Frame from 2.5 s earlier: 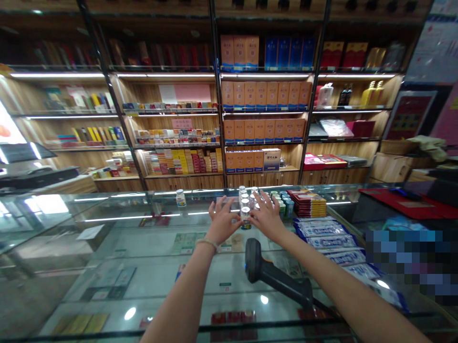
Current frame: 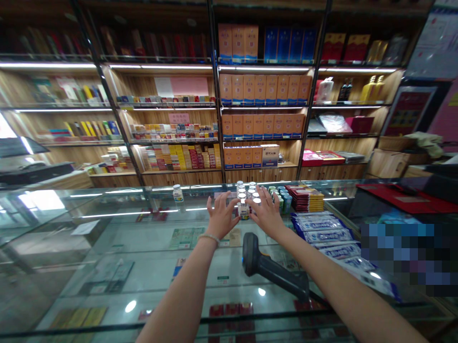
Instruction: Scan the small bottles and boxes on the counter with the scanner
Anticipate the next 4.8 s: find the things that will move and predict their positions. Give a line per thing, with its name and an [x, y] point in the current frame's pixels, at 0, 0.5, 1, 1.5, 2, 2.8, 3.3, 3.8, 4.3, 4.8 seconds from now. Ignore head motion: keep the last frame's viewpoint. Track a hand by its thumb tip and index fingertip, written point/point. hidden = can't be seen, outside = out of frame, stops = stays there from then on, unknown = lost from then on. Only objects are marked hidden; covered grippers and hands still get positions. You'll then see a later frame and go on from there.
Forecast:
small white-capped gum bottle: [177, 193] [177, 193] [177, 193] [177, 193] [177, 193] [177, 193] [177, 193] [177, 193] [177, 193] [177, 206]
left hand: [238, 216]/[239, 202] [237, 216]/[238, 201] [240, 218]/[237, 194] [236, 216]/[233, 190] [218, 216]/[217, 191] [171, 212]/[169, 193] [167, 209]/[163, 194] [169, 208]/[167, 198] [169, 211]/[174, 202] [169, 217]/[174, 210]
right hand: [250, 214]/[247, 201] [250, 214]/[247, 201] [250, 217]/[246, 196] [248, 210]/[245, 191] [236, 206]/[235, 189] [192, 206]/[190, 189] [178, 206]/[181, 192] [179, 204]/[185, 195] [179, 206]/[183, 198] [180, 215]/[184, 207]

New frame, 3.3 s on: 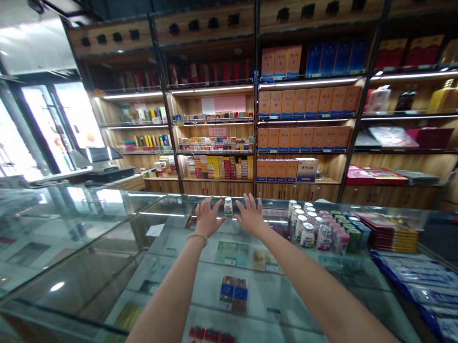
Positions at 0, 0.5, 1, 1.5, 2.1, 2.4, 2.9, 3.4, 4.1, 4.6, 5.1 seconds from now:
small white-capped gum bottle: [228, 206] [228, 206] [228, 206] [232, 215] [242, 234] [242, 237] [242, 237] [252, 219] [303, 210] [323, 215] [326, 221]
left hand: [224, 218]/[221, 202] [223, 216]/[220, 205] [222, 218]/[225, 210] [225, 225]/[229, 219] [234, 242]/[236, 238] [235, 246]/[235, 243] [236, 244]/[236, 243] [246, 225]/[243, 225] [294, 214]/[290, 214] [314, 215]/[313, 214] [327, 237]/[321, 220]
right hand: [235, 216]/[237, 201] [233, 214]/[236, 204] [232, 215]/[234, 207] [236, 225]/[237, 217] [245, 249]/[246, 237] [248, 251]/[247, 243] [250, 242]/[247, 241] [260, 224]/[257, 224] [310, 217]/[307, 216] [329, 220]/[325, 213] [328, 226]/[331, 220]

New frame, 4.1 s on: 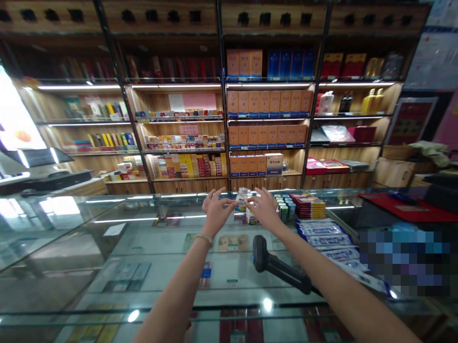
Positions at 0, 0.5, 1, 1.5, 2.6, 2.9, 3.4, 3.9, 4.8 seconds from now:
small white-capped gum bottle: [242, 199] [258, 201] [260, 206] [258, 208] [266, 206] [262, 203] [263, 205] [259, 208] [252, 208]
left hand: [235, 203]/[234, 203] [251, 202]/[252, 201] [260, 217]/[257, 205] [256, 215]/[253, 208] [259, 214]/[258, 210] [252, 208]/[252, 204] [253, 208]/[254, 206] [258, 216]/[252, 210] [251, 214]/[245, 206]
right hand: [247, 203]/[247, 203] [262, 204]/[262, 199] [262, 209]/[266, 205] [266, 214]/[268, 197] [264, 214]/[276, 194] [266, 213]/[273, 197] [273, 206]/[276, 201] [270, 208]/[275, 205] [264, 272]/[270, 242]

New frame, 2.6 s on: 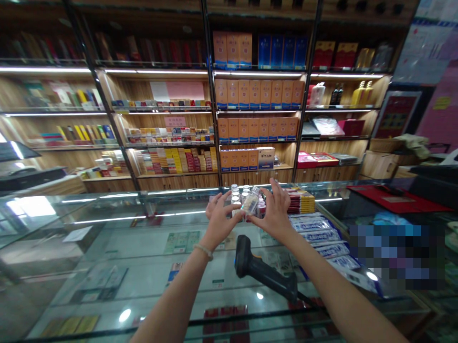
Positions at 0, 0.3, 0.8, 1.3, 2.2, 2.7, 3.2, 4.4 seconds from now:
small white-capped gum bottle: [249, 204] [245, 201] [246, 203] [242, 206] [236, 206] stops
black handheld barcode scanner: [258, 269] [258, 269] [258, 269] [258, 269] [258, 269] [252, 263] [264, 244] [255, 247]
left hand: [242, 212]/[241, 208] [235, 206]/[235, 202] [235, 206]/[237, 204] [240, 215]/[235, 209] [234, 213]/[228, 204] stops
right hand: [247, 213]/[260, 190] [250, 212]/[258, 193] [257, 203]/[261, 197] [254, 206]/[259, 203] [245, 280]/[253, 244] [250, 273]/[255, 257] [261, 260]/[257, 239] [257, 260]/[260, 245]

